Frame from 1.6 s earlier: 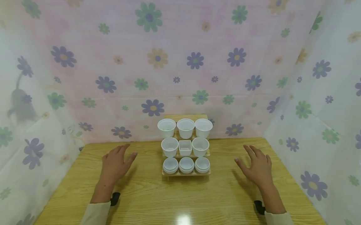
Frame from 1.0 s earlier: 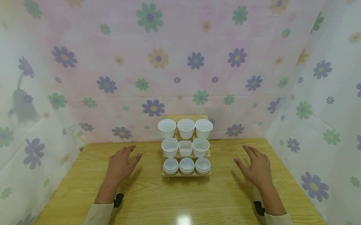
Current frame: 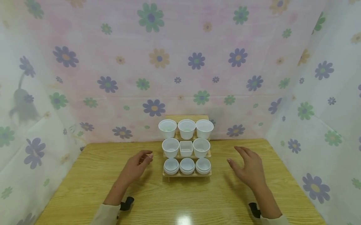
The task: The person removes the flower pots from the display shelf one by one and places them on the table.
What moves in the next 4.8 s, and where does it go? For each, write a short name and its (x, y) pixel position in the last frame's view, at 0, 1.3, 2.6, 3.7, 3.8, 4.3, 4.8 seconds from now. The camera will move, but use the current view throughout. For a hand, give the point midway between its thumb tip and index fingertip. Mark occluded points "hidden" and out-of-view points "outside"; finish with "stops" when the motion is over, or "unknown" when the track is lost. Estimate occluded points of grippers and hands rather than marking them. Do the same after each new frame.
left hand: (149, 153) (161, 162) stops
right hand: (228, 154) (208, 162) (200, 167) (200, 167) (200, 167) (202, 167) (199, 169)

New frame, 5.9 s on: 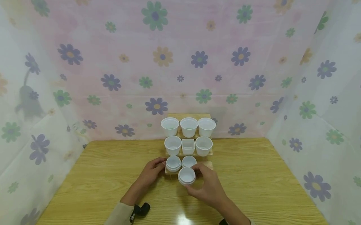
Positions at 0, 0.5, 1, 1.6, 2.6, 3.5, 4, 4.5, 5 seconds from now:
small round white pot: (187, 176) (182, 180) (178, 185) (174, 186) stops
right hand: (184, 179) (178, 181) (174, 186) (170, 186) (168, 187) (176, 173) (186, 162) stops

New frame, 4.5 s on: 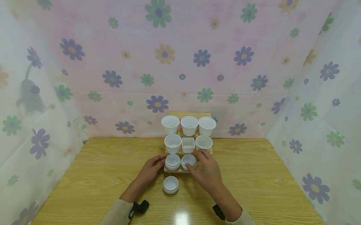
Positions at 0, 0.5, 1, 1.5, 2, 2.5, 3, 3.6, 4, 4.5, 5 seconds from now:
small round white pot: (188, 162) (188, 162) (189, 163) (189, 164) (191, 167) (191, 170) (191, 173) (190, 176) (189, 179) (188, 181) (188, 182)
right hand: (185, 160) (184, 162) (184, 163) (184, 163) (185, 165) (185, 170) (186, 173) (185, 177) (184, 180) (184, 182) (183, 183)

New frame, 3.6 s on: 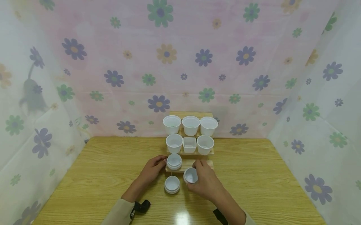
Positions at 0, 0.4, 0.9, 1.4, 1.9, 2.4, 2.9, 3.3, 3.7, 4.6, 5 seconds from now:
small round white pot: (191, 176) (190, 179) (190, 181) (189, 182) stops
right hand: (187, 177) (185, 179) (185, 181) (184, 183) (184, 183) (184, 184) (184, 183) (184, 177) (184, 170) (178, 165) (172, 163)

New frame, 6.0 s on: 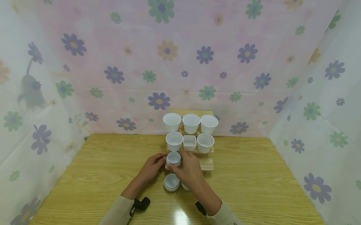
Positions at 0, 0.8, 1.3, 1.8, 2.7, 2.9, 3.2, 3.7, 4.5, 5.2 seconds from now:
small round white pot: (174, 159) (176, 160) (177, 162) (178, 162) (183, 164) (184, 165) (186, 167) (191, 169) (199, 173) (204, 176)
right hand: (168, 160) (170, 160) (171, 160) (173, 161) (178, 164) (179, 164) (181, 166) (186, 168) (193, 172) (199, 176)

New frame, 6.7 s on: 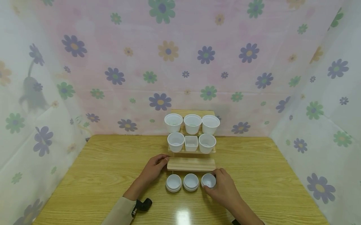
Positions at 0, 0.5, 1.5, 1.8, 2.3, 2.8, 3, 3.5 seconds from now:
right hand: (203, 182) (203, 182) (207, 171) (209, 161) (210, 151) (207, 145) (206, 142) (203, 142)

